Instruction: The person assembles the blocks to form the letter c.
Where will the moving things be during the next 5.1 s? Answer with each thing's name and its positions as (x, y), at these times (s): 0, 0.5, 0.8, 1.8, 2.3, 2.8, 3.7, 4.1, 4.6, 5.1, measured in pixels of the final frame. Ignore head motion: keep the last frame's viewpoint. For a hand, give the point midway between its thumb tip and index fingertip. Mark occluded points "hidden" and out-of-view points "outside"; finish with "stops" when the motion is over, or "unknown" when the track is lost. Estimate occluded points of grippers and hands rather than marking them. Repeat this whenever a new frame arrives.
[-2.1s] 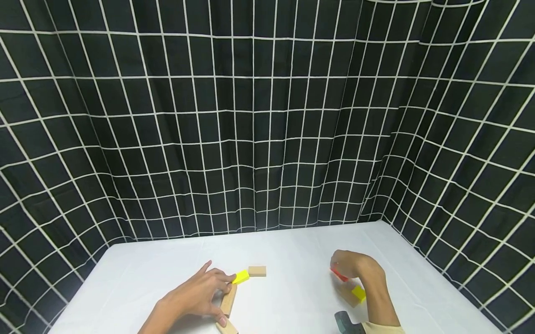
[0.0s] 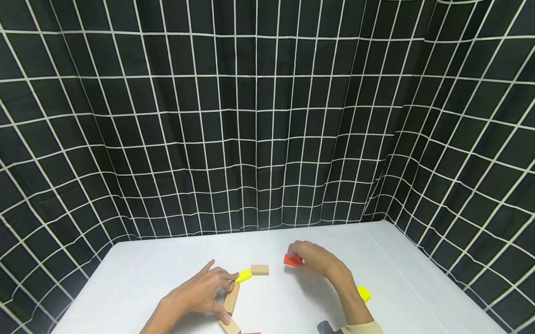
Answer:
red block: (293, 261) (280, 271) stops
plain wooden block: (351, 295) (351, 295) (351, 295) (351, 295) (351, 295) (344, 294) (321, 288) (314, 286) (293, 299) (276, 330)
right hand: (301, 264) (290, 274) (289, 275) (289, 274) (317, 268) (340, 290) (334, 288) (327, 286) (308, 299) (288, 327)

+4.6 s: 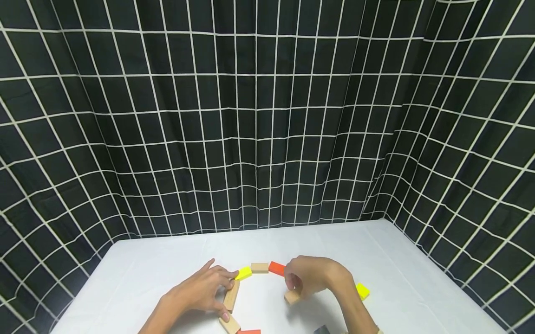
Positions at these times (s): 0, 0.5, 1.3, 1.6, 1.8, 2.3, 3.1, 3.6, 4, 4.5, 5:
plain wooden block: (293, 296) (276, 327) (269, 331) (269, 331) (269, 331) (274, 330) stops
small yellow block: (363, 291) (363, 291) (363, 291) (363, 291) (363, 291) (363, 291) (363, 291) (360, 293) (360, 291) (355, 288) (336, 281)
right hand: (308, 296) (288, 324) (278, 332) unknown

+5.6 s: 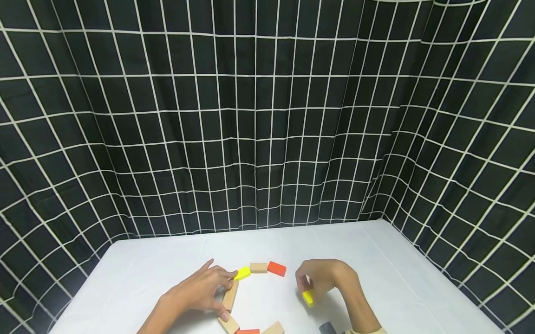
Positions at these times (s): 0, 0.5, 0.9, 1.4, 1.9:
small yellow block: (308, 298) (286, 317) stops
right hand: (319, 297) (295, 314) (292, 319) (291, 318) (300, 306)

